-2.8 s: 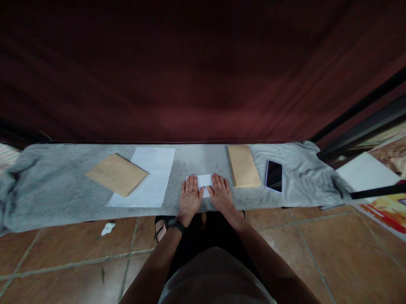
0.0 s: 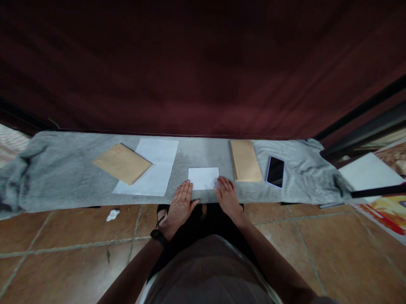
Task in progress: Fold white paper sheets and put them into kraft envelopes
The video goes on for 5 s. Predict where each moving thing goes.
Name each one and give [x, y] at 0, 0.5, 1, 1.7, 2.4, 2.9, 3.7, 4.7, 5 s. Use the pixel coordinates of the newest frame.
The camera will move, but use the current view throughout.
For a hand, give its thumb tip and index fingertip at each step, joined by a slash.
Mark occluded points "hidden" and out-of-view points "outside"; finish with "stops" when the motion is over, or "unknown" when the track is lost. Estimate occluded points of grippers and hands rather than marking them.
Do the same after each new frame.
left hand: [197, 200]/[192, 185] [195, 199]/[191, 184] [182, 195]/[177, 181] [201, 197]/[202, 182] [202, 187]/[202, 174] [200, 185]/[198, 173] [205, 187]/[202, 174] [203, 199]/[206, 187] [204, 201]/[206, 189]
right hand: [216, 189]/[216, 179] [211, 173]/[208, 169] [213, 181]/[207, 181] [205, 197]/[207, 183] [206, 184]/[206, 174] [204, 184]/[207, 171] [209, 182]/[214, 171] [202, 186]/[203, 176] [204, 189]/[206, 177]

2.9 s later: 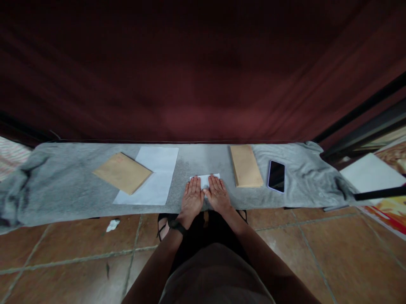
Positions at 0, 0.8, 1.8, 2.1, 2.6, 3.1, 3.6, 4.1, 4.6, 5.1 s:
left hand: [201, 192]/[200, 180] [207, 194]/[204, 181] [205, 207]/[207, 194] [206, 208]/[208, 196] [203, 212]/[205, 196] [201, 215]/[202, 198] [201, 215]/[202, 199] [202, 213]/[202, 197] [201, 212]/[202, 196] [208, 199]/[205, 184]
right hand: [206, 191]/[209, 178] [211, 189]/[215, 177] [203, 193]/[204, 182] [206, 196]/[208, 184] [213, 201]/[215, 187] [212, 204]/[209, 192] [201, 200]/[198, 189] [202, 191]/[202, 180] [210, 190]/[213, 178] [212, 191]/[216, 179]

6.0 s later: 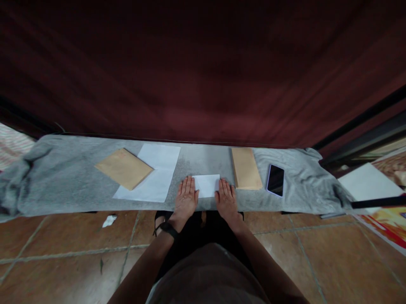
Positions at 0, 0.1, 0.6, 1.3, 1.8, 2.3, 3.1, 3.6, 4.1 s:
folded white paper: [206, 186] [205, 185] [196, 188] stops
kraft envelope: [125, 168] [125, 168] [125, 168] [123, 168] [146, 175] [181, 185] [181, 195] [184, 191] [186, 195]
left hand: [198, 193]/[195, 179] [202, 197]/[203, 183] [195, 203]/[193, 188] [131, 186]/[131, 185] [160, 192]/[162, 192] [199, 208]/[201, 205] [194, 208]/[196, 185] [198, 212]/[206, 184] [198, 213]/[205, 184]
right hand: [217, 193]/[219, 181] [213, 196]/[213, 183] [209, 205]/[211, 190] [208, 206]/[211, 191] [208, 205]/[211, 191] [202, 194]/[196, 191] [208, 197]/[202, 193] [210, 197]/[206, 192] [213, 198]/[210, 196]

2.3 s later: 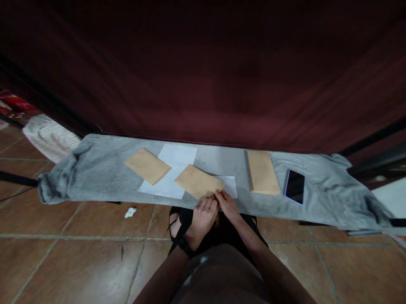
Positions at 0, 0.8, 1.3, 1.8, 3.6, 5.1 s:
kraft envelope: [199, 183] [199, 193] [202, 190] [203, 193] [207, 193] [214, 197]
left hand: [215, 207]/[217, 204] [210, 207]/[213, 185] [213, 211]/[222, 185] [214, 212]/[222, 184] [216, 209]/[226, 186] [206, 207]/[216, 186]
right hand: [218, 193]/[212, 190] [223, 197]/[218, 193] [226, 197]/[222, 193] [229, 199]/[225, 197] unknown

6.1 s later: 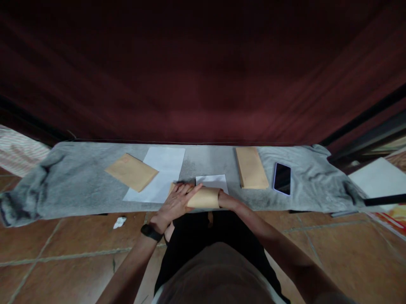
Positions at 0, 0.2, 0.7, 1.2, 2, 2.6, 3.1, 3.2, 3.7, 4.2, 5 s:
kraft envelope: [195, 197] [192, 193] [185, 192] [183, 191] [176, 188] [173, 189] [171, 190] stops
left hand: [191, 207]/[201, 184] [191, 204]/[198, 180] [194, 206]/[196, 178] [195, 199]/[200, 175] [187, 197]/[193, 174] [183, 196]/[193, 176] [180, 194]/[193, 177] [182, 197]/[190, 177] [176, 198]/[181, 173] [174, 200]/[180, 174] [176, 200]/[179, 176]
right hand: [204, 190]/[203, 186] [213, 191]/[207, 192] [208, 197]/[207, 200] [213, 193]/[209, 194] [213, 194]/[214, 182] [218, 194]/[218, 183] [218, 191]/[221, 180] [216, 193]/[217, 182] [200, 193]/[200, 182] [221, 187]/[229, 178] [229, 185]/[228, 182]

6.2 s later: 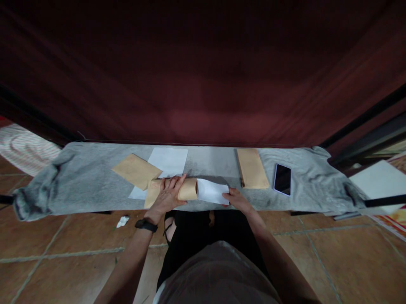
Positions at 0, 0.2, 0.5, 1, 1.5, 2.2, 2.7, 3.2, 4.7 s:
folded white paper: [214, 190] [213, 191] [213, 191] [214, 192] [214, 193] [216, 195] [216, 192] [218, 190] [225, 189]
kraft envelope: [172, 191] [172, 192] [172, 191] [176, 191] [183, 190] [189, 190] [193, 191] [195, 191] [206, 182]
left hand: [185, 200]/[185, 175] [185, 199]/[185, 174] [186, 199]/[186, 175] [189, 201]/[190, 175] [194, 202]/[201, 178] [199, 203]/[205, 179] [202, 204]/[207, 178] [203, 203]/[208, 178] [204, 194]/[205, 175]

